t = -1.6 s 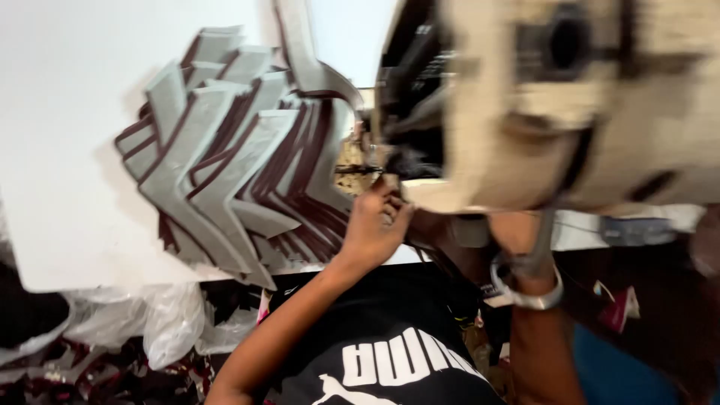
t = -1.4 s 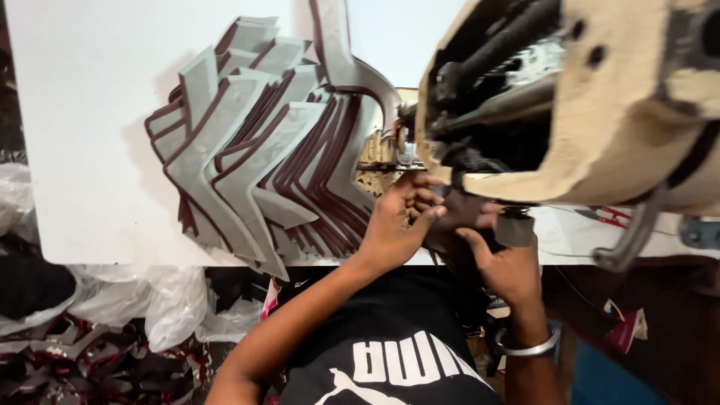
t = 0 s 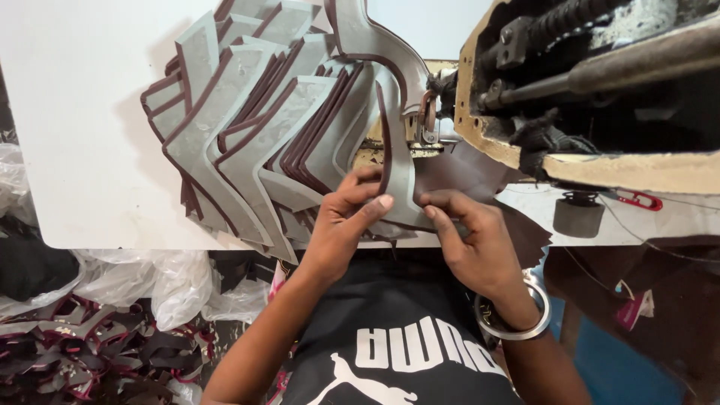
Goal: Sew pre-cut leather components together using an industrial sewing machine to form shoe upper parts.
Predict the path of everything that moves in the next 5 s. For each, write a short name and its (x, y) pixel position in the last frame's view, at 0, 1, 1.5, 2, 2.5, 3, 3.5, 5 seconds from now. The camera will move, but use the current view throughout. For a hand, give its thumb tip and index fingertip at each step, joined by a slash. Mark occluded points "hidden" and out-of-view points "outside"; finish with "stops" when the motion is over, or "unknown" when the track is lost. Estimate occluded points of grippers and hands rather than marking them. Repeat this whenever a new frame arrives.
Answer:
grey V-shaped leather piece with maroon trim: (399, 197) (384, 234) (378, 249) (386, 211) (397, 144) (398, 76) (390, 52) outside
dark brown leather piece: (433, 197) (419, 182) (358, 251) (372, 214) (375, 122) (382, 76) hidden hidden
left hand: (384, 200)/(396, 189) (384, 201)/(383, 172) (402, 170)/(408, 143) (402, 117)/(397, 76) (397, 165)/(397, 145) (382, 143)/(380, 110) (399, 143)/(402, 100) (364, 194)/(379, 182)
right hand: (431, 213)/(425, 200) (405, 274)/(404, 264) (400, 296)/(400, 281) (418, 256)/(414, 243) (440, 182)/(436, 165) (407, 189)/(415, 183) (417, 153)/(408, 156) (416, 230)/(409, 216)

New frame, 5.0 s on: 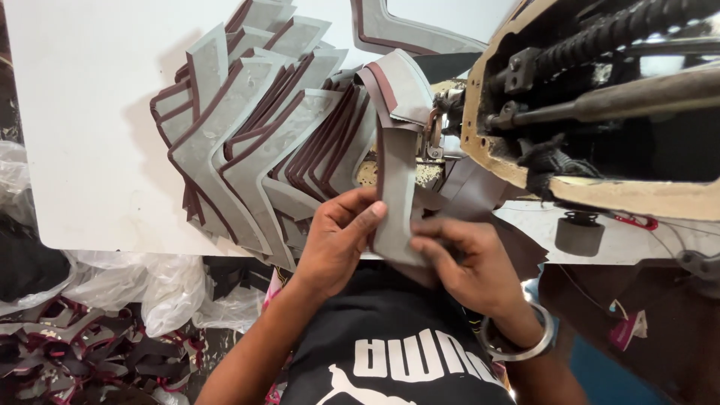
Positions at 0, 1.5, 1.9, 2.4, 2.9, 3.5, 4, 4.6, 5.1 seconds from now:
grey V-shaped leather piece with maroon trim: (396, 214) (413, 145) (413, 126) (414, 68) (408, 30) (393, 21) stops
grey V-shaped leather piece with maroon trim: hidden hidden hidden hidden (382, 192) (382, 192) (363, 184) (391, 227) (386, 238)
dark brown leather piece: hidden hidden hidden hidden hidden (455, 202) (439, 195) (415, 201) (359, 250)
left hand: (373, 206)/(388, 194) (408, 167)/(411, 144) (411, 166)/(408, 147) (383, 168)/(395, 153) (414, 129)/(414, 90) (363, 155)/(331, 141) (360, 174)/(354, 175) (394, 185)/(398, 165) (415, 162)/(412, 149)
right hand: (422, 243)/(415, 229) (436, 217)/(427, 198) (452, 172)/(445, 158) (404, 201)/(410, 197) (430, 156)/(418, 157) (475, 216)/(486, 207) (453, 207)/(454, 196) (409, 278)/(409, 268) (391, 299)/(400, 289)

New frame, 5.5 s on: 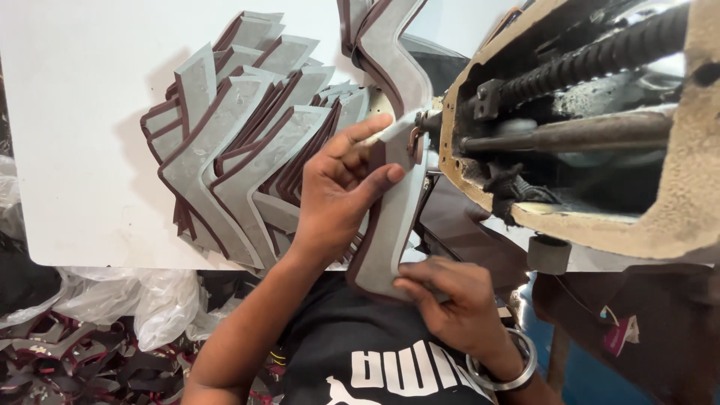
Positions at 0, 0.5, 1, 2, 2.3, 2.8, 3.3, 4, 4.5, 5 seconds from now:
grey V-shaped leather piece with maroon trim: (388, 231) (409, 169) (398, 147) (385, 110) stops
grey V-shaped leather piece with maroon trim: (189, 158) (189, 158) (189, 158) (189, 158) (203, 161) (219, 186) (395, 236) (388, 270) (391, 236) (408, 164)
dark brown leather piece: (362, 242) (384, 149) (381, 140) hidden hidden hidden hidden hidden hidden hidden
dark brown leather piece: hidden hidden hidden (437, 219) (453, 221) (452, 220) (378, 203) (361, 280) (366, 242) (382, 135)
left hand: (400, 174)/(392, 126) (398, 204)/(398, 179) (384, 175)/(373, 124) (375, 132)/(365, 93) (198, 177)/(173, 153) (211, 200)/(214, 189) (377, 241)/(380, 224) (404, 213)/(411, 191) (400, 155)/(404, 124) (398, 192)/(396, 165)
right hand: (398, 286)/(402, 272) (434, 216)/(433, 200) (403, 217)/(408, 212) (439, 194)/(441, 190) (461, 226)/(477, 220) (473, 228)/(476, 220) (409, 282)/(408, 273) (391, 325)/(394, 312) (406, 287)/(403, 273) (434, 219)/(430, 202)

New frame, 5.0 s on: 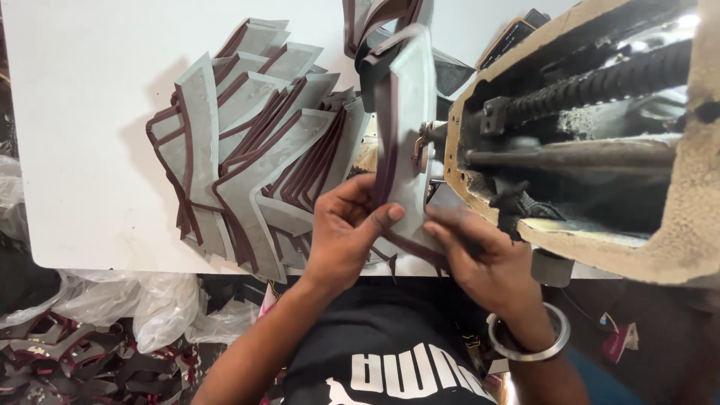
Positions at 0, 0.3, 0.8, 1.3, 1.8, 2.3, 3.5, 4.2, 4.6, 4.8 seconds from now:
grey V-shaped leather piece with maroon trim: (409, 180) (410, 157) (406, 110) (398, 79) (384, 93) (384, 93) (384, 93) (384, 93) (384, 93) hidden
grey V-shaped leather piece with maroon trim: (241, 185) (241, 185) (241, 185) (241, 185) (262, 172) (267, 178) (388, 279) (395, 227) (407, 183) (409, 160)
dark brown leather piece: (384, 152) (383, 151) (382, 133) hidden hidden hidden hidden hidden hidden hidden
dark brown leather piece: hidden hidden hidden (442, 222) (448, 232) (441, 224) (362, 292) (377, 176) (384, 160) (387, 138)
left hand: (400, 209)/(398, 182) (401, 175)/(395, 148) (381, 220)/(393, 200) (405, 159)/(399, 115) (277, 184)/(257, 160) (255, 194)/(250, 191) (393, 228)/(399, 207) (399, 198)/(390, 152) (398, 218)/(397, 186) (402, 195)/(399, 166)
right hand: (435, 234)/(431, 217) (444, 215)/(442, 188) (400, 240)/(402, 235) (438, 232)/(454, 224) (463, 232)/(475, 229) (457, 235)/(457, 229) (402, 335)/(394, 319) (415, 279)/(406, 259) (438, 228)/(431, 207) (440, 208)/(442, 193)

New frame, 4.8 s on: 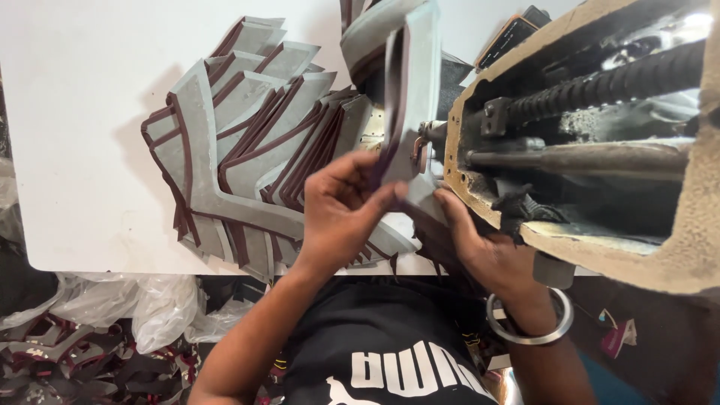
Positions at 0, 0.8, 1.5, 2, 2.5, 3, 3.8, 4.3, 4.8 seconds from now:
grey V-shaped leather piece with maroon trim: (411, 158) (406, 128) (397, 118) (397, 118) (397, 118) (397, 118) (397, 118) hidden hidden
grey V-shaped leather piece with maroon trim: (206, 196) (206, 196) (215, 195) (347, 203) (390, 260) (385, 273) (403, 178) (415, 148) (409, 100)
dark brown leather piece: (388, 135) (379, 123) hidden hidden hidden hidden hidden hidden hidden
dark brown leather piece: hidden hidden (452, 235) (417, 230) (398, 203) (360, 284) (381, 150) (386, 142) (382, 118)
left hand: (404, 192)/(400, 163) (402, 198)/(407, 157) (255, 182)/(218, 161) (320, 238)/(321, 225) (391, 250)/(393, 230) (408, 220)/(408, 193) (399, 197)/(400, 170) (405, 163)/(392, 127) (389, 210)/(399, 182)
right hand: (442, 205)/(443, 191) (415, 232)/(411, 226) (483, 238)/(487, 234) (441, 249)/(440, 238) (406, 309)/(408, 297) (390, 333)/(397, 322) (422, 242)/(424, 223) (432, 202)/(435, 189) (404, 232)/(404, 228)

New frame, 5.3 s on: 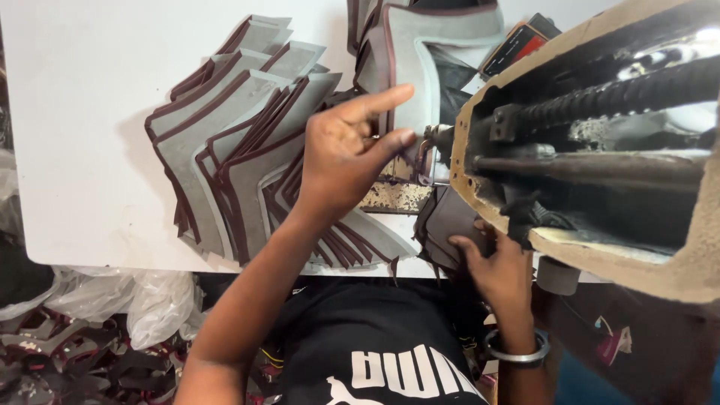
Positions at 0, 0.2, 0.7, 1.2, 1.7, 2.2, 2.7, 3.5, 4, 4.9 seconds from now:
grey V-shaped leather piece with maroon trim: (366, 231) (366, 231) (366, 231) (340, 247) (401, 263) (404, 283) (401, 272) (422, 177) (418, 145) (426, 94)
dark brown leather piece: (448, 223) (454, 225) (438, 227) (433, 234) (403, 295) (371, 290) (363, 275) (393, 154) (394, 129) hidden
left hand: (412, 137)/(407, 91) (394, 132)/(374, 82) (328, 195)/(308, 168) (327, 184)/(316, 182) (386, 231)/(394, 226) (407, 239)/(408, 204) (413, 193)/(416, 164) (407, 210)/(406, 186) (393, 197)/(398, 163) (412, 127)/(405, 86)
right hand: (458, 235)/(478, 225) (476, 230)/(482, 229) (453, 241)/(451, 231) (446, 251)/(449, 241) (416, 277)/(412, 266) (404, 323)/(404, 310) (400, 314)/(402, 299) (446, 222)/(440, 203) (409, 236)/(418, 228) (461, 232)/(477, 224)

